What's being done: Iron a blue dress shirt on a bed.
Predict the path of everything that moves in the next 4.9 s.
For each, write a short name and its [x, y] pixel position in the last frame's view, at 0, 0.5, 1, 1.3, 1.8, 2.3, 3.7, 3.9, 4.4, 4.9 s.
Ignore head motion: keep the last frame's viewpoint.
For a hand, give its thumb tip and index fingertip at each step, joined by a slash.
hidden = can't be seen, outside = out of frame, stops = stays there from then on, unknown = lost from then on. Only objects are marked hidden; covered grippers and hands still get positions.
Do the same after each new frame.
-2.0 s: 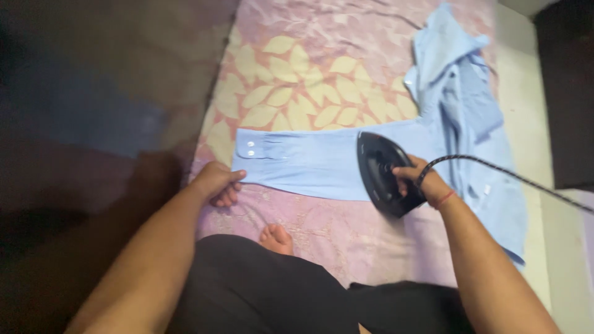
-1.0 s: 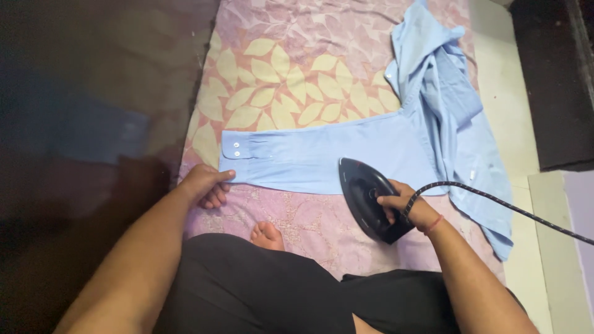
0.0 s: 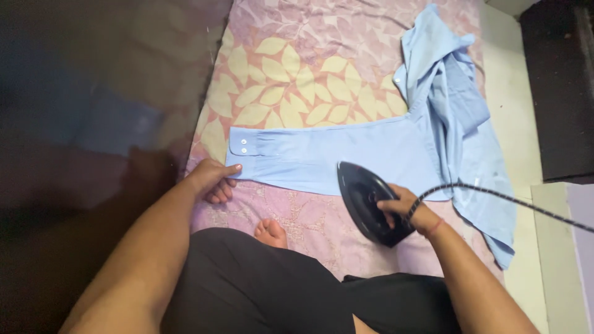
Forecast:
black electric iron: [371, 203] [340, 159] [359, 168] [410, 213] [351, 148] [396, 175] [440, 207] [443, 213] [413, 134] [451, 207]
left hand: [240, 167]/[232, 184] [242, 170]/[236, 183] [241, 169]/[234, 184] [237, 155]/[233, 171] [233, 156]/[229, 167] [234, 157]/[230, 165] [234, 160]/[232, 168] stops
right hand: [378, 202]/[375, 197] [345, 156]/[343, 154] [367, 168]/[364, 166] [419, 215]/[416, 212] [360, 147]/[358, 146] [404, 172]/[402, 171] [450, 205]/[446, 205] [455, 213]/[451, 211] [422, 128]/[421, 131] [464, 203]/[458, 203]

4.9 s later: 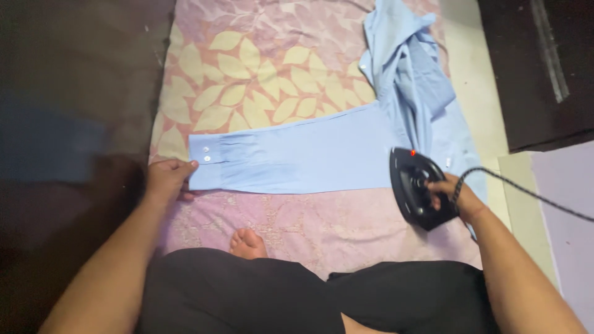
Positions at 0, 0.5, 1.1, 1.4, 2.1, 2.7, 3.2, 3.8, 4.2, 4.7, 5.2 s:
black electric iron: [419, 188] [398, 168] [380, 158] [395, 202] [334, 127] [391, 204] [321, 155] [341, 166] [373, 191] [326, 172] [305, 178]
left hand: [195, 163]/[193, 173] [194, 164]/[191, 173] [188, 164]/[186, 175] [191, 163]/[188, 174] [191, 163]/[190, 172] [193, 161]/[191, 171] [195, 160]/[193, 170] [191, 156]/[191, 166] [191, 157]/[190, 171] [192, 171]/[192, 187] [193, 166]/[191, 185]
right hand: [430, 184]/[425, 184] [408, 165]/[405, 165] [390, 155]/[387, 155] [405, 202]/[401, 200] [340, 121]/[339, 122] [401, 205]/[397, 202] [331, 156]/[328, 154] [353, 169]/[350, 167] [384, 196]/[383, 194] [335, 177]/[334, 175] [323, 181]/[324, 181]

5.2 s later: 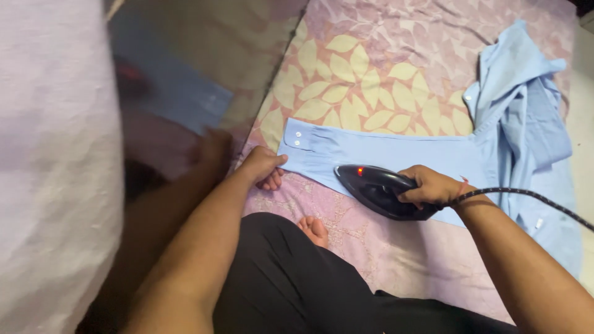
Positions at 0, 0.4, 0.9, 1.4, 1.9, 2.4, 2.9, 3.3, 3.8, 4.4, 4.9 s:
black electric iron: [385, 192] [356, 181] [390, 199] [370, 200] [342, 190] [339, 189] [346, 193] [343, 190] [354, 190] [372, 192] [365, 189]
left hand: [286, 156]/[280, 171] [289, 156]/[279, 171] [285, 160]/[277, 173] [284, 159]/[276, 172] [287, 160]/[277, 173] [286, 161]/[276, 173] [284, 164]/[277, 176] [286, 162]/[278, 174] [288, 162]/[279, 172] [282, 157]/[276, 173] [288, 145]/[273, 135]
right hand: [402, 200]/[403, 199] [374, 189]/[374, 188] [411, 208]/[408, 208] [389, 211]/[381, 209] [354, 200]/[350, 198] [349, 196]/[348, 195] [354, 200]/[349, 196] [358, 201]/[353, 196] [362, 200]/[356, 194] [385, 202]/[375, 198] [377, 199]/[373, 198]

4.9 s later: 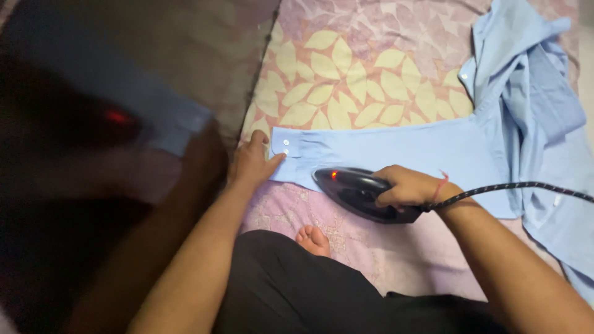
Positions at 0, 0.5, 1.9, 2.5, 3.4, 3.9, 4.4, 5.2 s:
black electric iron: [366, 194] [374, 191] [381, 193] [363, 185] [449, 215] [398, 166] [364, 148] [356, 141]
left hand: [282, 155]/[266, 146] [298, 165]/[277, 159] [286, 170]/[280, 168] [284, 165]/[280, 166] [288, 179]/[266, 169] [290, 146]/[276, 153] [286, 150]/[270, 159] [281, 148]/[267, 158]
right hand: [379, 204]/[376, 202] [387, 202]/[382, 200] [394, 206]/[389, 203] [374, 198]/[373, 195] [459, 224]/[456, 222] [411, 173]/[412, 175] [377, 153]/[373, 151] [371, 146]/[368, 143]

